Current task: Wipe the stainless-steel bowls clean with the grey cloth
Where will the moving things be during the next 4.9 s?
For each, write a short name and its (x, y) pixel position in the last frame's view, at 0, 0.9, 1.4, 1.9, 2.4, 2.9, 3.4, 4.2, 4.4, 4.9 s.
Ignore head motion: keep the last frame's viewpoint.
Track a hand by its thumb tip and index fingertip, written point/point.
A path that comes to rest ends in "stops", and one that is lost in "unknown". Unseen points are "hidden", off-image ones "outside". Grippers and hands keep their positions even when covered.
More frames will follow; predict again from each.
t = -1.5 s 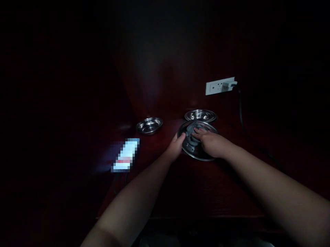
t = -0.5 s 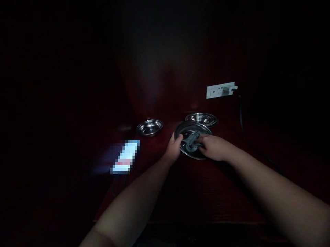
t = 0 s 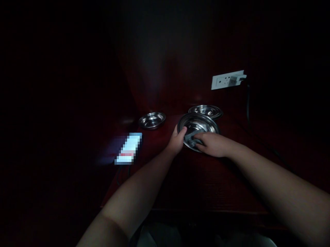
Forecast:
grey cloth: (192, 139) (191, 140) (190, 137) (190, 131) (192, 130) (192, 130) (190, 134) (191, 130) (193, 129) (191, 137)
right hand: (195, 145)/(195, 145) (192, 147)/(191, 148) (192, 145)/(187, 144) (198, 142)/(189, 134) (198, 140)/(191, 132) (198, 140)/(192, 131) (195, 143)/(187, 136) (196, 137)/(193, 133) (197, 135)/(196, 132) (193, 140)/(194, 143)

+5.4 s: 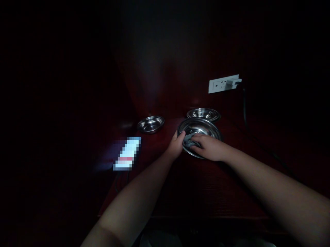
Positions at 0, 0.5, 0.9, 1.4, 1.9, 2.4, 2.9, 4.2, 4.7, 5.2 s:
grey cloth: (189, 141) (193, 133) (191, 140) (189, 142) (190, 133) (190, 133) (190, 134) (189, 135) (188, 135) (188, 138)
right hand: (191, 147)/(190, 146) (196, 140)/(196, 138) (194, 145)/(193, 145) (192, 146)/(188, 145) (197, 144)/(189, 136) (198, 145)/(190, 137) (198, 146)/(189, 138) stops

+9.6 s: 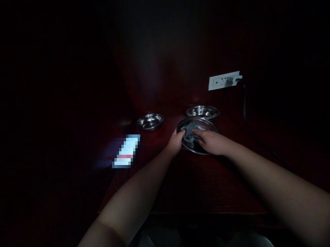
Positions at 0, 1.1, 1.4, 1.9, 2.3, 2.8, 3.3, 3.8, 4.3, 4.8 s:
grey cloth: (190, 132) (187, 139) (187, 137) (193, 130) (195, 132) (192, 139) (188, 140) (188, 134) (193, 126) (197, 133)
right hand: (196, 139)/(191, 136) (191, 142)/(185, 142) (191, 142)/(186, 142) (193, 141)/(192, 131) (196, 142)/(196, 136) (196, 146)/(194, 141) (192, 146)/(186, 146) (192, 144)/(185, 140) (198, 136)/(193, 127) (201, 134)/(206, 136)

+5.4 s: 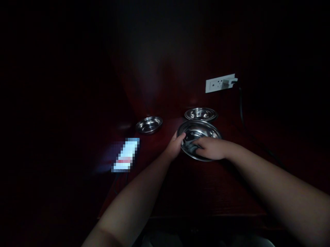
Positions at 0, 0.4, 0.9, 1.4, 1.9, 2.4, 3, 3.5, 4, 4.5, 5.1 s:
large stainless-steel bowl: (199, 141) (199, 139) (198, 139) (197, 139) (196, 136) (188, 133) (186, 132) (190, 134) (194, 136) (197, 142) (187, 129)
grey cloth: (192, 146) (189, 144) (190, 134) (191, 133) (189, 141) (211, 122) (230, 108) (203, 120) (204, 128) (207, 132) (208, 133)
left hand: (186, 133)/(186, 128) (186, 132)/(186, 128) (186, 132)/(186, 128) (186, 132)/(185, 128) (183, 132)/(181, 127) (178, 130)/(173, 125) (175, 129)/(171, 125) (179, 130)/(176, 125) (180, 131)/(180, 125) (181, 134)/(184, 129) (178, 130)/(173, 125)
right hand: (196, 151)/(192, 152) (194, 151)/(187, 149) (192, 143)/(191, 136) (194, 144)/(193, 136) (194, 144)/(191, 142) (214, 118)/(214, 117) (225, 117)/(228, 113) (204, 121)/(204, 126) (204, 124)/(205, 124) (203, 125)/(200, 126) (203, 125)/(200, 127)

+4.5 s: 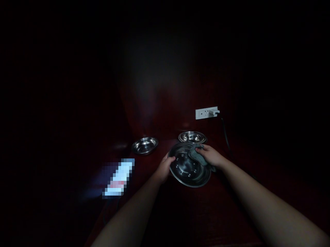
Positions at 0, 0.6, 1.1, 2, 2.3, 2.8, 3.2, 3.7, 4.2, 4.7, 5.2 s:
large stainless-steel bowl: (190, 165) (181, 152) (184, 154) (188, 158) (188, 159) (191, 164) (189, 157) (191, 164) (188, 157) (190, 160) (188, 153)
grey cloth: (199, 156) (199, 156) (196, 155) (195, 149) (195, 151) (195, 153) (196, 150) (196, 153) (196, 151) (196, 151) (197, 147)
left hand: (176, 157)/(178, 152) (173, 153)/(168, 147) (175, 156)/(171, 147) (177, 158)/(175, 147) (177, 157)/(175, 146) (176, 156)/(178, 149) (180, 160)/(176, 148) (180, 166)/(180, 154) (180, 157)/(174, 146) (178, 164)/(177, 147) (176, 156)/(172, 145)
right hand: (195, 149)/(193, 149) (194, 148)/(193, 150) (196, 146)/(195, 147) (197, 147)/(201, 147) (198, 147)/(196, 147) (194, 148)/(196, 149) (196, 147)/(197, 147) (196, 149)/(197, 149) (197, 146)/(198, 147) (197, 147)/(198, 147) (198, 144)/(198, 144)

